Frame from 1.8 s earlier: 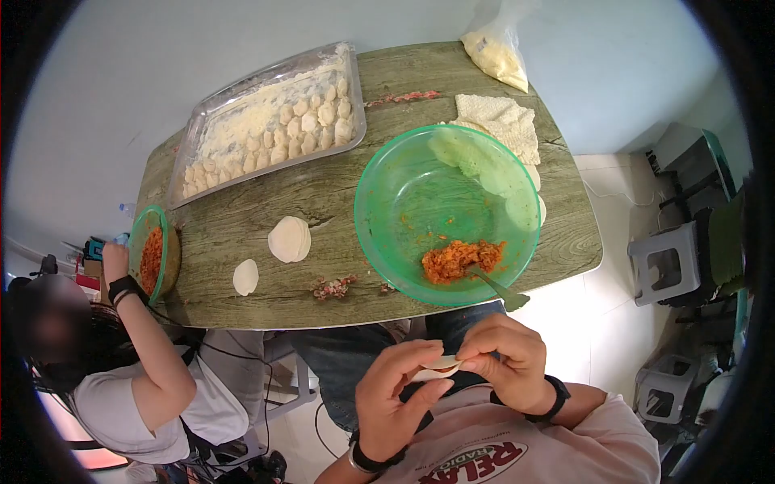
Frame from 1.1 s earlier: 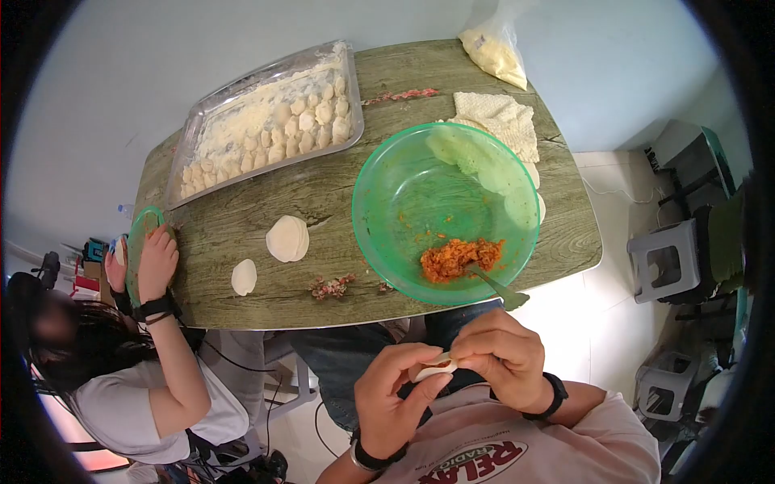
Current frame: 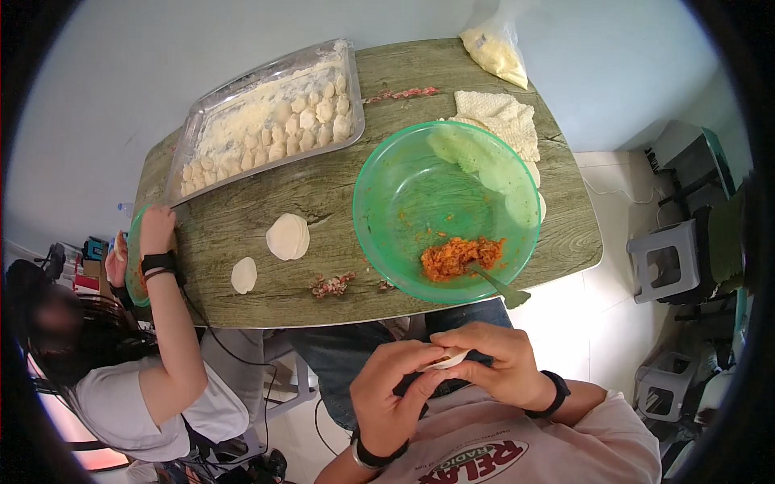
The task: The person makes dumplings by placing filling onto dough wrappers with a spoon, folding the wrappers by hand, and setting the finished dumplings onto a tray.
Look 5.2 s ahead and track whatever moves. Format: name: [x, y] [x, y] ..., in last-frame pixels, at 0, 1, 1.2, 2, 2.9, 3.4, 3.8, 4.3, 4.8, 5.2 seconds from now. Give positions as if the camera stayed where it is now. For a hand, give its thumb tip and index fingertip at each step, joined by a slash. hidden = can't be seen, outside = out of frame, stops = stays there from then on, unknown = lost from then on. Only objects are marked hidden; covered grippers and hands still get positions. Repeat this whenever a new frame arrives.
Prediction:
folded dumpling: [447, 359] [452, 361] [452, 361] [451, 360] [429, 370] [430, 370] [418, 377] [427, 386] [423, 385] [406, 361]
left hand: [440, 369]/[433, 350] [441, 369]/[435, 358] [441, 368]/[435, 358] [428, 364]/[420, 357] [404, 363]/[440, 326] [404, 358]/[432, 338] [377, 352]/[437, 343] [431, 362]/[447, 353] [423, 362]/[442, 357] [372, 367]/[423, 327]
right hand: [446, 377]/[440, 336] [443, 375]/[433, 337] [441, 374]/[433, 333] [443, 380]/[439, 337] [440, 382]/[428, 330] [446, 363]/[433, 340] [440, 368]/[409, 339] [421, 358]/[399, 359] [410, 360]/[397, 352] [452, 314]/[388, 322]

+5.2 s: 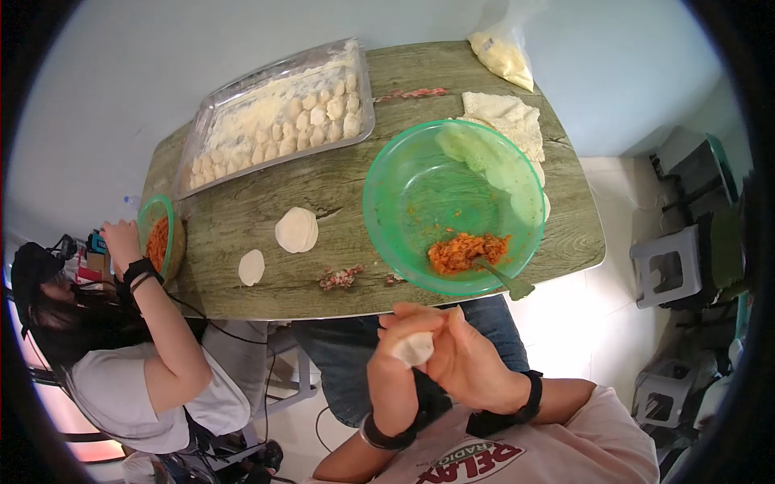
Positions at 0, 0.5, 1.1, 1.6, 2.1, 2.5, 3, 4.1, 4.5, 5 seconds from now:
folded dumpling: [414, 348] [437, 342] [429, 343] [420, 329] [301, 161] [273, 114] hidden [275, 120] stops
round dough wrapper: [544, 208] [544, 208] [544, 208] [544, 208] [544, 208] [544, 208] [544, 208] [544, 208] [533, 212] [530, 233]
left hand: [381, 353]/[431, 317] [445, 360]/[427, 340] [435, 357]/[414, 338] [430, 342]/[419, 312] [288, 128]/[297, 119] [277, 104]/[264, 102] [275, 112]/[271, 114] [354, 102]/[351, 91] [395, 300]/[399, 275] [417, 327]/[426, 308]
right hand: [459, 304]/[396, 313] [480, 302]/[413, 310] [493, 316]/[413, 308] [516, 354]/[444, 288] [605, 227]/[606, 205] [581, 238]/[588, 219] [574, 227]/[582, 209] [544, 233]/[557, 199] [537, 229]/[548, 199] [536, 227]/[541, 218]

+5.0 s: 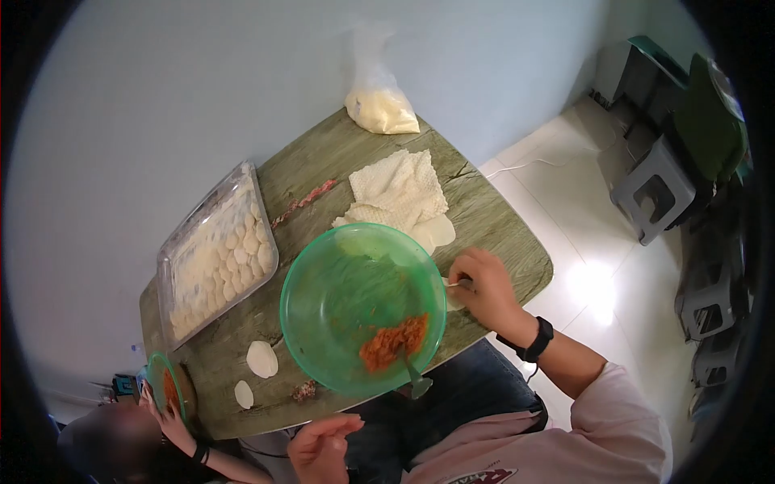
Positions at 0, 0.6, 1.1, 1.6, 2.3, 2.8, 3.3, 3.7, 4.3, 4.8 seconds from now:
round dough wrapper: [453, 293] [392, 422] [362, 422] [377, 410] [380, 410] [368, 417] [363, 404] [359, 403] [360, 401] [367, 405]
metal spoon: [412, 371] [412, 371] [406, 361] [411, 327] [405, 356] [421, 334] [384, 397] [387, 415] [377, 428] [400, 360]
left hand: [337, 434]/[342, 418] [385, 428]/[406, 396] [356, 427]/[367, 400] [376, 417]/[384, 391] [376, 418]/[385, 391] [364, 425]/[374, 399] [320, 415]/[357, 379] [301, 414]/[348, 383] [314, 413]/[347, 383] [318, 416]/[354, 384]
right hand: [453, 289]/[454, 279] [423, 407]/[413, 389] [415, 389]/[394, 381] [411, 338]/[412, 327] [415, 368]/[415, 356] [440, 302]/[428, 323] [441, 400]/[426, 391] [435, 450]/[420, 433] [428, 458]/[408, 441] [437, 361]/[434, 353]

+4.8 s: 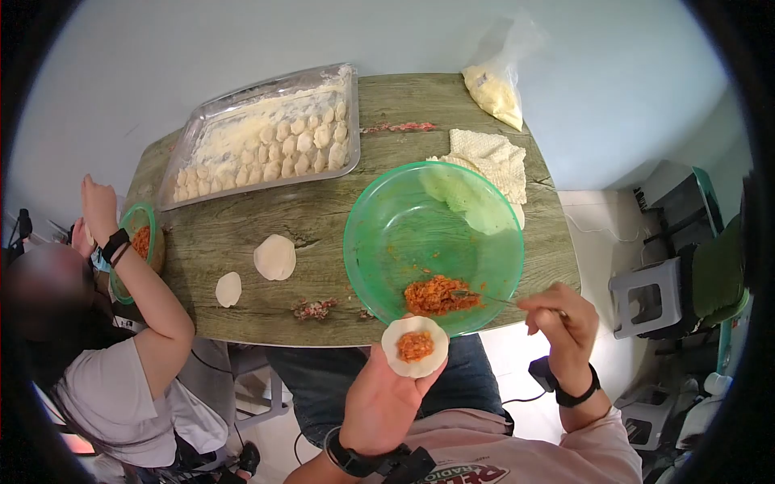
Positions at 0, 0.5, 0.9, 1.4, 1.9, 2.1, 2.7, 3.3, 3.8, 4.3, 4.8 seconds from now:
round dough wrapper: [414, 346] [413, 346] [413, 347] [412, 347] [418, 346] [419, 347] [407, 349] [421, 366] [409, 383] [413, 391] [414, 397]
metal spoon: [500, 300] [491, 291] [487, 302] [494, 290] [472, 353] [468, 362] [480, 317] stops
right hand: [537, 311]/[525, 306] [514, 295]/[507, 292] [508, 301]/[499, 303] [543, 266]/[522, 283] [521, 397]/[514, 371] [509, 401]/[503, 375] [486, 342]/[479, 316] [541, 346]/[545, 319] [439, 410]/[447, 379] [441, 391]/[435, 375] [439, 398]/[442, 386]

